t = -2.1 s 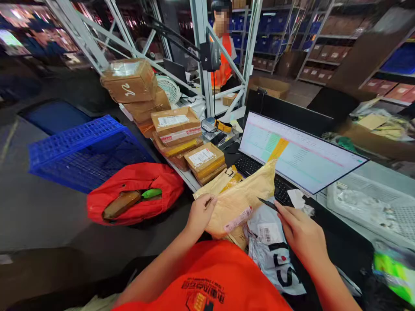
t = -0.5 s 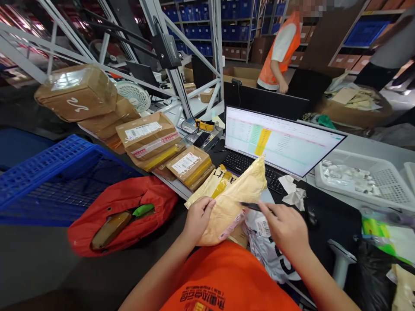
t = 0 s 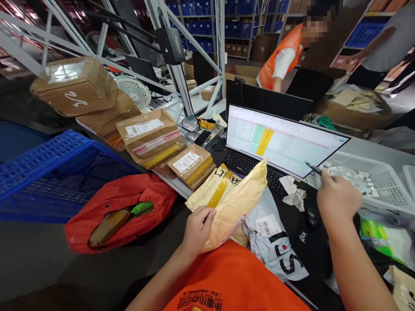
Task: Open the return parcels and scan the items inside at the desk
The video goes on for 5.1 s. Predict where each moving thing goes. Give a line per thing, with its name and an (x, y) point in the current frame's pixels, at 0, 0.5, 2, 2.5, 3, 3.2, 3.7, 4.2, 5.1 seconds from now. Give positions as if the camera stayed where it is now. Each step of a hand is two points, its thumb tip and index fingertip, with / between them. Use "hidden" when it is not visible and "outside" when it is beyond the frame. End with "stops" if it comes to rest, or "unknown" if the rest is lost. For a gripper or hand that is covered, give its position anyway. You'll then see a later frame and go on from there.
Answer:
yellow mailer with shipping label: (235, 207) (235, 207) hidden (249, 189) (244, 196) (245, 201) (240, 204) (232, 218) (233, 203)
thin black knife: (314, 168) (290, 217) (294, 228) stops
left hand: (215, 210)/(215, 221) (230, 197)/(227, 197) unknown
right hand: (318, 183)/(316, 175) (292, 218)/(290, 214) unknown

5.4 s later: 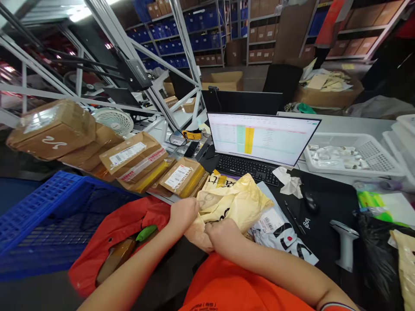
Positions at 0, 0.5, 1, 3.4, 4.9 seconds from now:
yellow mailer with shipping label: (228, 209) (232, 215) (244, 227) (237, 201) hidden
left hand: (197, 200)/(194, 207) (207, 170)/(204, 174) (229, 200)/(217, 202) (205, 193)/(211, 197) unknown
right hand: (209, 237)/(210, 236) (241, 243)/(240, 248) (248, 244)/(246, 243) (298, 205)/(288, 212) unknown

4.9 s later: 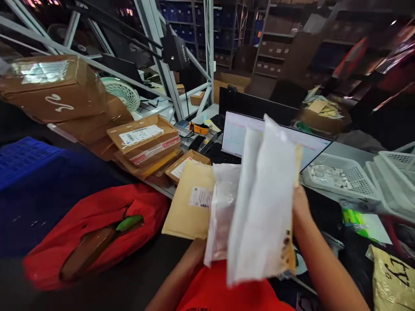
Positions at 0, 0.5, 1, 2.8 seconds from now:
yellow mailer with shipping label: hidden (190, 198) (195, 197) (197, 178)
bunch of white and yellow beauty pouches: hidden (241, 212) (247, 213) (228, 206)
gray handheld barcode scanner: (333, 244) (333, 244) hidden (271, 211)

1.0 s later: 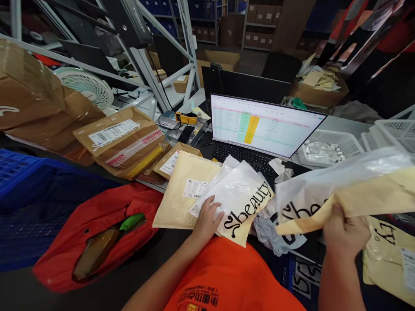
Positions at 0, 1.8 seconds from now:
yellow mailer with shipping label: (185, 192) (186, 171)
bunch of white and yellow beauty pouches: (241, 200) (222, 195)
left hand: (220, 211)/(221, 205) (179, 210)/(179, 210)

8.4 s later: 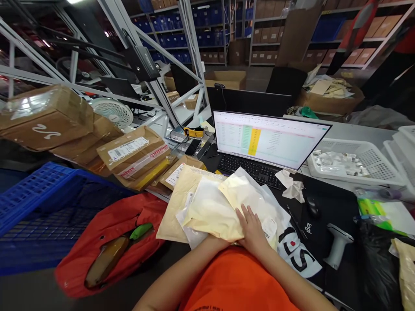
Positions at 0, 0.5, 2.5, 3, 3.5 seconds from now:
yellow mailer with shipping label: hidden (179, 204) outside outside hidden
right hand: (240, 234)/(236, 209) (241, 217)/(234, 203) unknown

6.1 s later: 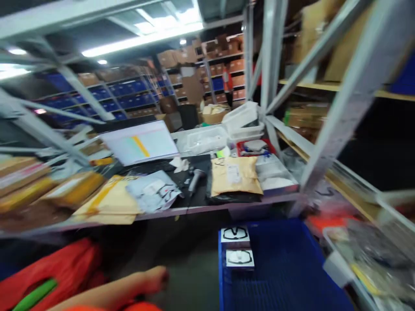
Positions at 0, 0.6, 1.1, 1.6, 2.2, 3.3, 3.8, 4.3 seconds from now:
pale gray SF plastic mailer: (154, 192) (154, 192) (153, 191) (100, 180) (100, 197) (111, 199) (100, 189) (96, 189)
black computer mouse: hidden (192, 171) (192, 171) (192, 171) (183, 166) (165, 162) (146, 157) (146, 157)

